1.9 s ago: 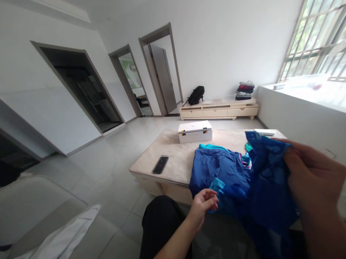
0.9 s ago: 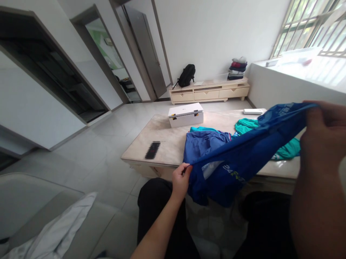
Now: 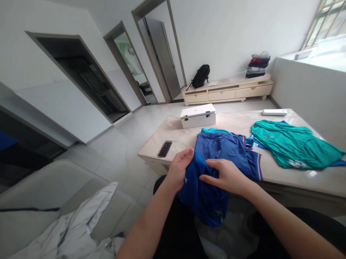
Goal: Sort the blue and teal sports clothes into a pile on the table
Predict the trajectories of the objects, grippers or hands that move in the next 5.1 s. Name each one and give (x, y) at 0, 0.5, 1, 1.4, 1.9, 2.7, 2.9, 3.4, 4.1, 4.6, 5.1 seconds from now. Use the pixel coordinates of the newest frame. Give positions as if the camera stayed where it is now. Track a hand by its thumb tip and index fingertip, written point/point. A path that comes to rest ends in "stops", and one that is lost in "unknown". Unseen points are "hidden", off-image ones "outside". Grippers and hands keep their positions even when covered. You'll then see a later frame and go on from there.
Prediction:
blue sports shirt with white lettering: (203, 193) (207, 184) (219, 184) (219, 188) (215, 188) (214, 174) (214, 174) (214, 182) (207, 186) (209, 182) (208, 181)
left hand: (193, 149)/(193, 161) (194, 155)/(194, 159) (212, 167)/(208, 155) (208, 168)/(208, 156) (198, 168)/(206, 157) (176, 163)/(186, 159) (182, 163)/(188, 162) (194, 164)/(192, 169) (182, 160)/(178, 162) (189, 171)/(186, 159) (182, 165)/(176, 172)
right hand: (202, 177)/(205, 174) (205, 159)/(214, 168) (211, 159)/(216, 165) (211, 163)/(211, 165) (212, 160)/(209, 160) (236, 148)/(229, 139) (232, 145)/(231, 143) (221, 154)/(219, 150) (228, 155)/(221, 154) (231, 148)/(229, 148) (225, 151)/(215, 145)

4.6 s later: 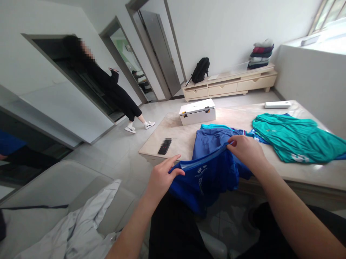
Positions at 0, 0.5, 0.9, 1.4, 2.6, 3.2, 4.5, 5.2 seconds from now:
blue sports shirt with white lettering: (205, 180) (204, 179) (206, 179) (212, 179) (220, 177) (226, 175) (222, 181) (232, 185)
left hand: (185, 169)/(182, 157) (177, 163)/(171, 171) (178, 164)/(168, 166) (169, 157)/(165, 158) (183, 155)/(183, 161) (189, 175)/(186, 174) (181, 170)/(180, 172) (210, 223)/(212, 223)
right hand: (229, 145)/(227, 144) (222, 148)/(212, 142) (234, 148)/(223, 148) unknown

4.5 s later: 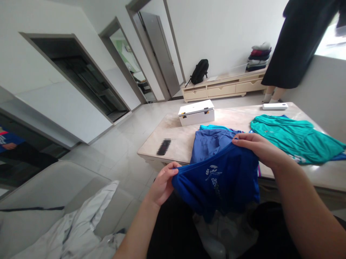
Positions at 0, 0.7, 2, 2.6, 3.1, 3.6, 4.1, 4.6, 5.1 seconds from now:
blue sports shirt with white lettering: (221, 181) (230, 185) (202, 191) (206, 190) (205, 192) (206, 192) (199, 193) (206, 180) (206, 175)
left hand: (179, 171)/(178, 173) (208, 223)/(211, 223) (196, 169)/(195, 168) (198, 170)/(195, 161) (195, 172)/(197, 162) (196, 174)/(199, 161) (186, 176)/(192, 170) (180, 160)/(182, 153) (179, 155)/(180, 150)
right hand: (232, 141)/(234, 147) (226, 148)/(230, 153) (199, 171)/(200, 171) (197, 170)/(199, 168) (200, 173)/(198, 172) (199, 172)/(196, 170) (202, 178)/(197, 169) (208, 155)/(208, 155) (215, 152)/(212, 147)

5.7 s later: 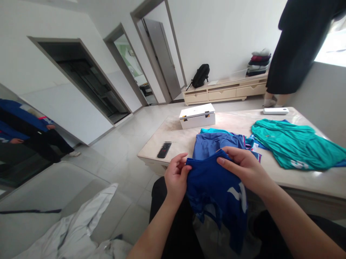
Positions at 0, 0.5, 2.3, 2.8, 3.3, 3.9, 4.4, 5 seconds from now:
blue sports shirt with white lettering: (217, 191) (223, 188) (218, 170) (235, 41) (217, 183) (219, 158) (223, 163) (221, 173)
left hand: (190, 163)/(185, 154) (201, 189)/(200, 175) (189, 133)/(187, 136) (162, 85)/(158, 82) (194, 191)/(195, 188) (211, 172)/(213, 170) (211, 180)/(209, 181) (208, 194)/(207, 194)

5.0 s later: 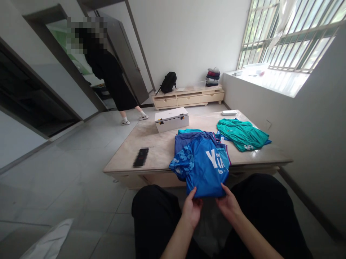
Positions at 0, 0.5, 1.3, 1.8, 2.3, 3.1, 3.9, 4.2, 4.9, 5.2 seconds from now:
blue sports shirt with white lettering: (203, 165) (225, 195) (201, 101) (185, 146) (194, 148) (198, 147) (189, 147) stops
teal sports shirt: (243, 135) (243, 135) (243, 135) (243, 135) (243, 135) (243, 135) (243, 135) (241, 126) (230, 160) (209, 159)
left hand: (196, 188)/(195, 188) (197, 193)/(186, 183) (210, 135)/(211, 132) (209, 181)/(212, 179) (186, 176)/(186, 162) (189, 166)/(188, 158) (202, 156)/(198, 148) (213, 158)/(215, 156) unknown
right hand: (219, 183)/(217, 180) (248, 190)/(244, 180) (190, 111)/(194, 108) (202, 170)/(194, 160) (209, 163)/(204, 155) (216, 154)/(217, 154) (237, 143)/(238, 141) (250, 130)/(250, 133) (219, 171)/(208, 180) (215, 164)/(212, 162)

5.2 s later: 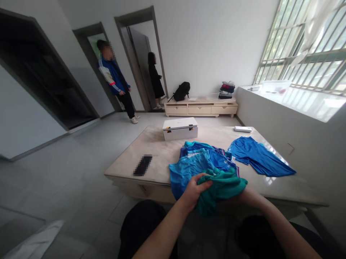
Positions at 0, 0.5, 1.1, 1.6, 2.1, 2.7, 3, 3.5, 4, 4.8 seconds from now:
teal sports shirt: (219, 189) (210, 211) (204, 203) (200, 208) (201, 203) (206, 199) (208, 207) (210, 215) (207, 201) (206, 200)
left hand: (214, 183)/(213, 180) (209, 186)/(209, 182) (199, 185)/(202, 172) (195, 178)/(200, 174) (186, 169)/(188, 167) (200, 181)/(200, 174) (206, 198)/(203, 185) (198, 195)/(199, 196) (187, 172)/(187, 174) (188, 176)/(187, 177)
right hand: (225, 193)/(221, 189) (223, 181)/(221, 180) (213, 190)/(209, 172) (224, 177)/(218, 175) (221, 193)/(220, 193) (225, 179)/(227, 182) (224, 182)/(226, 184) (230, 185)/(232, 187) (232, 182)/(234, 184) (239, 173)/(240, 171)

